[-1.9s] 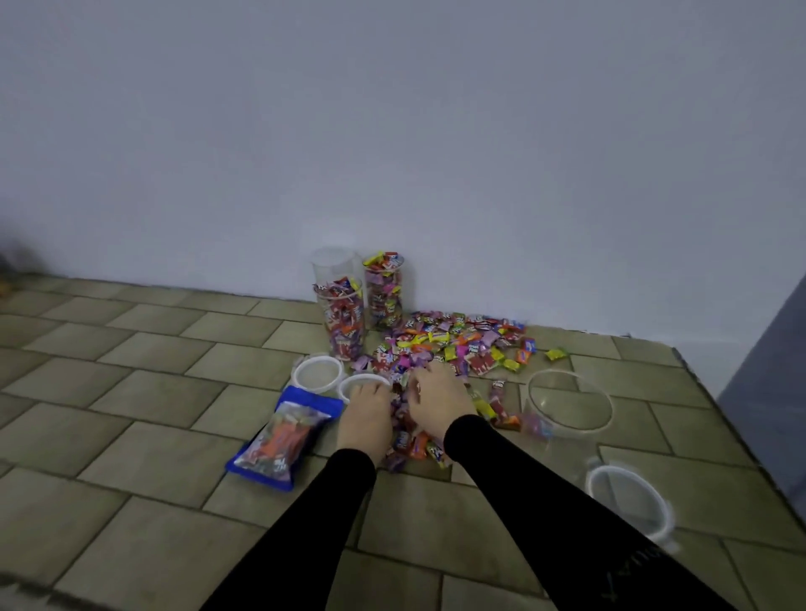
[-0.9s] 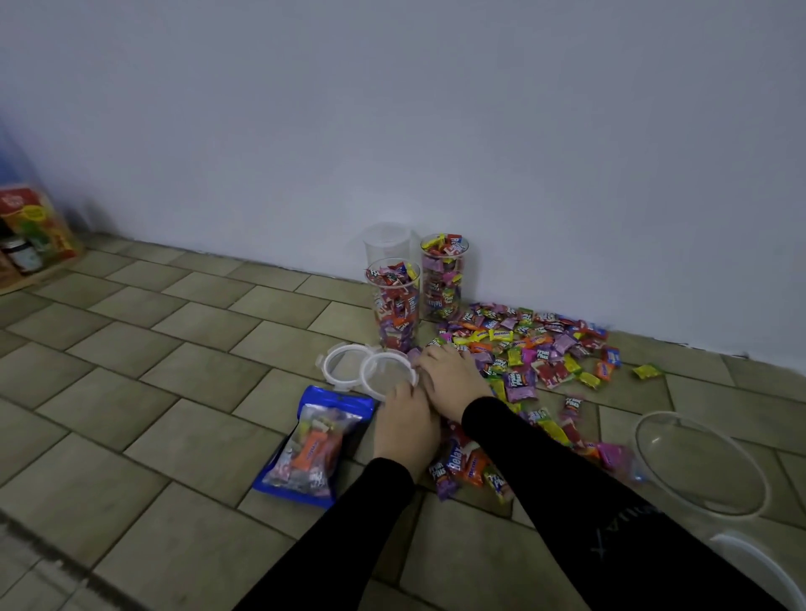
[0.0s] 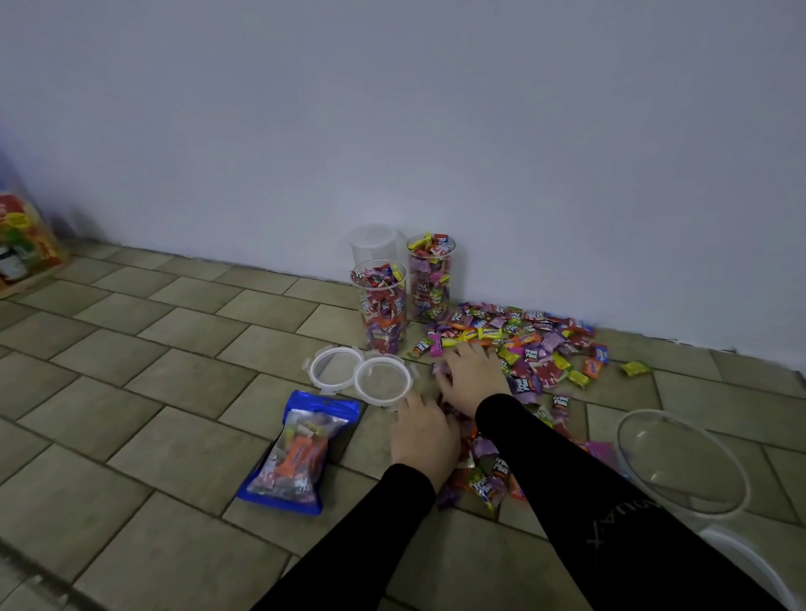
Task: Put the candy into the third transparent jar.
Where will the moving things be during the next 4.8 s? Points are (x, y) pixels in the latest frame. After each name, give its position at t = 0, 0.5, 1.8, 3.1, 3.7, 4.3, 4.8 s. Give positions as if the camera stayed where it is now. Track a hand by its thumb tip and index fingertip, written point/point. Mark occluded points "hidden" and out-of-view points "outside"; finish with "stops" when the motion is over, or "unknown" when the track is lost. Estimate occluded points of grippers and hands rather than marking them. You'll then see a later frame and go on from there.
handful of red and purple candies: hidden hidden (460, 346) (475, 340) (494, 327) (572, 328) (632, 361)
handful of pink, yellow and orange candies: hidden hidden hidden (525, 316) (560, 276) (767, 346) (791, 376)
left hand: (447, 408)/(433, 405) (446, 343)/(440, 330) (488, 359)/(477, 329) (487, 335)/(485, 340) (508, 316)/(505, 321) (593, 318)/(587, 310) (662, 352)/(658, 338)
right hand: (440, 366)/(447, 359) (459, 322)/(467, 310) (483, 333)/(499, 305) (515, 320)/(513, 307) (553, 271)/(540, 262) (755, 323)/(765, 297) (783, 354)/(803, 329)

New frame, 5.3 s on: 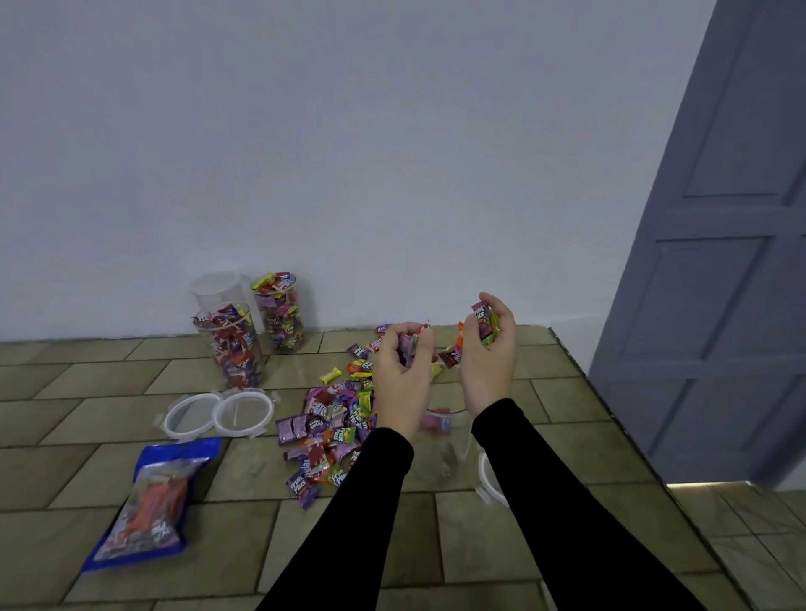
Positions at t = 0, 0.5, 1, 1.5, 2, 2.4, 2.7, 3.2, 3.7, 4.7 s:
handful of pink, yellow and orange candies: (484, 322) (486, 322) (486, 322) (477, 330) (458, 335) hidden hidden hidden hidden hidden
left hand: (427, 327)/(431, 334) (432, 341)/(429, 330) (396, 343)/(430, 348) (392, 346)/(447, 365) (395, 349)/(442, 370) (401, 349)/(444, 367) (396, 346)/(441, 363) (393, 353)/(402, 363) (405, 338)/(395, 334) (394, 338)/(387, 341)
right hand: (473, 316)/(476, 296) (476, 314)/(480, 295) (475, 313)/(480, 295) (464, 331)/(478, 303) (457, 339)/(451, 328) (457, 321)/(444, 325) (442, 307)/(426, 325) (451, 352)/(441, 360) (430, 349)/(439, 343) (402, 342)/(406, 331)

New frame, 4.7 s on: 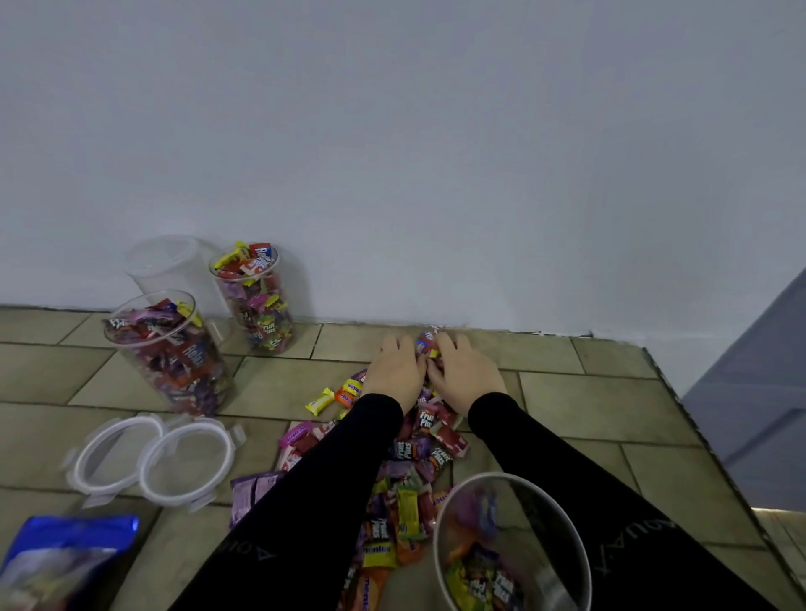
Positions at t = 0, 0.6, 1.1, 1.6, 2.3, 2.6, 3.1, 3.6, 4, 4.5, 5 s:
handful of purple and blue candies: (411, 352) (411, 356) (411, 343) (417, 383) (462, 507) (476, 503) outside hidden hidden hidden hidden
handful of orange, pink and green candies: (441, 346) (448, 356) (482, 311) (548, 341) (599, 465) (608, 461) (608, 448) (590, 464) (582, 471) (563, 496) (565, 515)
left hand: (417, 350)/(407, 350) (416, 354)/(409, 361) (435, 315)/(432, 329) (403, 296)/(428, 329) (450, 421)/(476, 449) (478, 423)/(494, 439) (445, 432)/(471, 434) (418, 448)/(512, 487) (418, 448)/(513, 496) (428, 446)/(514, 498) (429, 446)/(503, 484)
right hand: (428, 357)/(435, 338) (427, 346)/(435, 353) (449, 294)/(459, 319) (556, 264)/(527, 310) (651, 387)/(604, 427) (669, 393)/(610, 419) (686, 399)/(612, 391) (638, 383)/(600, 426) (629, 380)/(594, 439) (564, 404)/(572, 455) (568, 454)/(563, 491)

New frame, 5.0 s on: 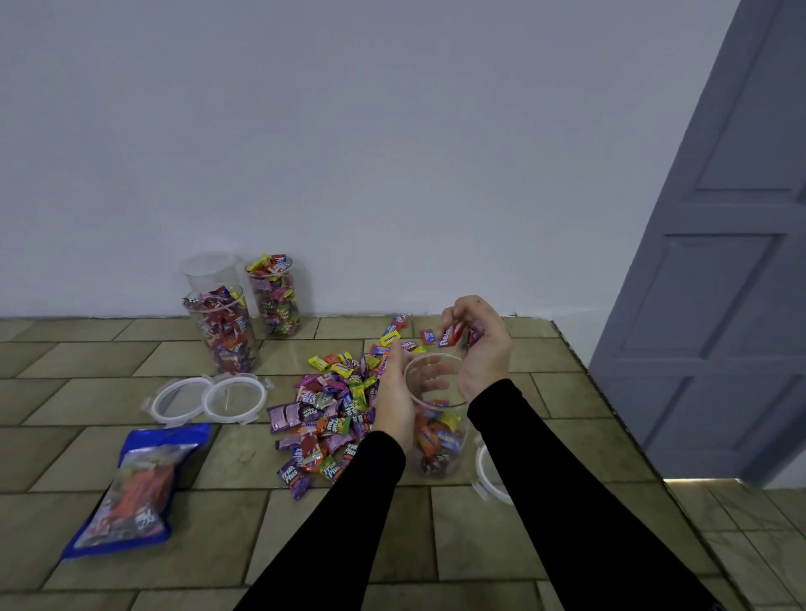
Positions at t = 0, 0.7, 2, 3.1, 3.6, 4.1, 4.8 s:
handful of green, red and purple candies: hidden hidden hidden (379, 324) (377, 306) (373, 295) (408, 322)
handful of yellow and blue candies: hidden hidden hidden (413, 324) (428, 296) (443, 280) (460, 315)
left hand: (400, 337)/(442, 360) (403, 336)/(444, 360) (392, 343)/(376, 335) (388, 322)/(381, 333) (390, 297)/(385, 313) (393, 279)/(385, 307) (430, 301)/(431, 316)
right hand: (458, 306)/(456, 321) (447, 309)/(444, 319) (388, 340)/(387, 320) (404, 317)/(422, 334) (419, 280)/(438, 309) (451, 249)/(433, 284) (481, 289)/(453, 328)

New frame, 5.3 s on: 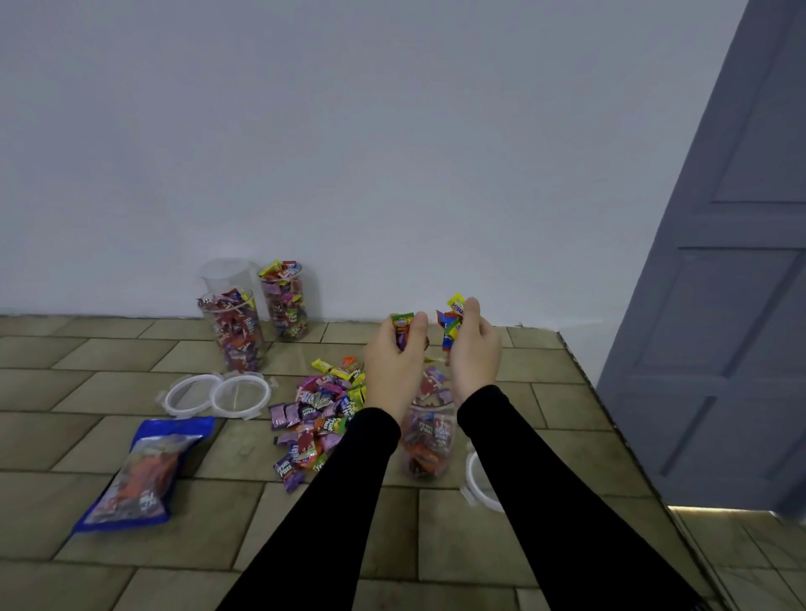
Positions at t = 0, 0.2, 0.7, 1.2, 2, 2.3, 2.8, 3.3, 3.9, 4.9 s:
left hand: (421, 312)/(417, 343) (417, 314)/(416, 336) (433, 322)/(427, 347) (420, 339)/(438, 346) (386, 331)/(442, 359) (387, 336)/(439, 360) (389, 337)/(436, 360) (388, 338)/(434, 358) (378, 339)/(417, 346) (319, 413)/(314, 410)
right hand: (472, 299)/(443, 328) (473, 299)/(450, 330) (471, 297)/(441, 321) (467, 298)/(438, 316) (468, 297)/(441, 316) (454, 301)/(436, 330) (445, 306)/(439, 312) (440, 317)/(439, 323) (427, 309)/(419, 318) (331, 408)/(343, 405)

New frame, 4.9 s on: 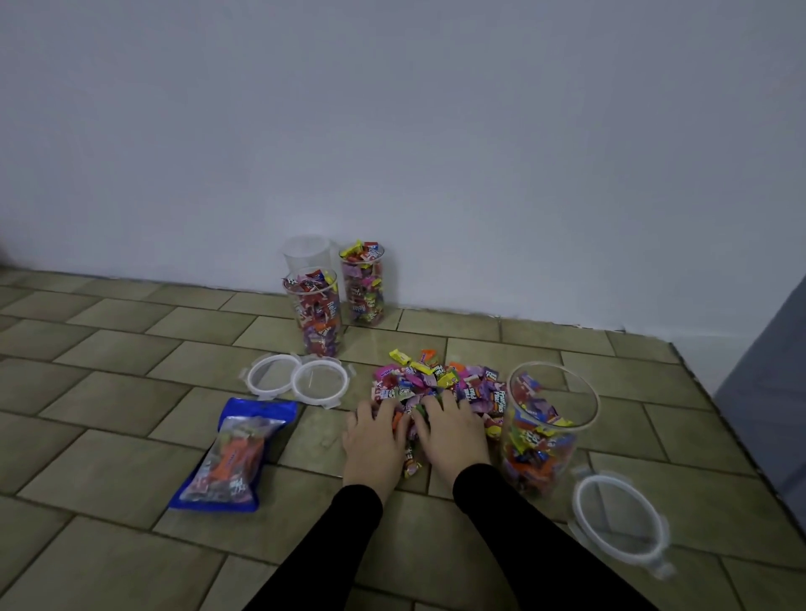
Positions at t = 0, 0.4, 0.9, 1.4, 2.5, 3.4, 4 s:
handful of orange and purple candies: hidden (369, 417) (372, 412) (363, 374) (526, 326) (527, 350) hidden
handful of green, red and yellow candies: hidden (434, 411) (432, 399) (430, 343) (608, 312) (594, 317) (592, 317)
left hand: (402, 411)/(394, 406) (381, 400)/(382, 401) (382, 403)/(386, 404) (363, 352)/(374, 355) (533, 299)/(535, 331) (545, 327)/(549, 345) (511, 340)/(537, 351)
right hand: (416, 408)/(425, 404) (417, 402)/(424, 401) (422, 389)/(424, 391) (427, 327)/(424, 338) (640, 299)/(609, 297) (628, 300)/(596, 302) (622, 299)/(592, 303)

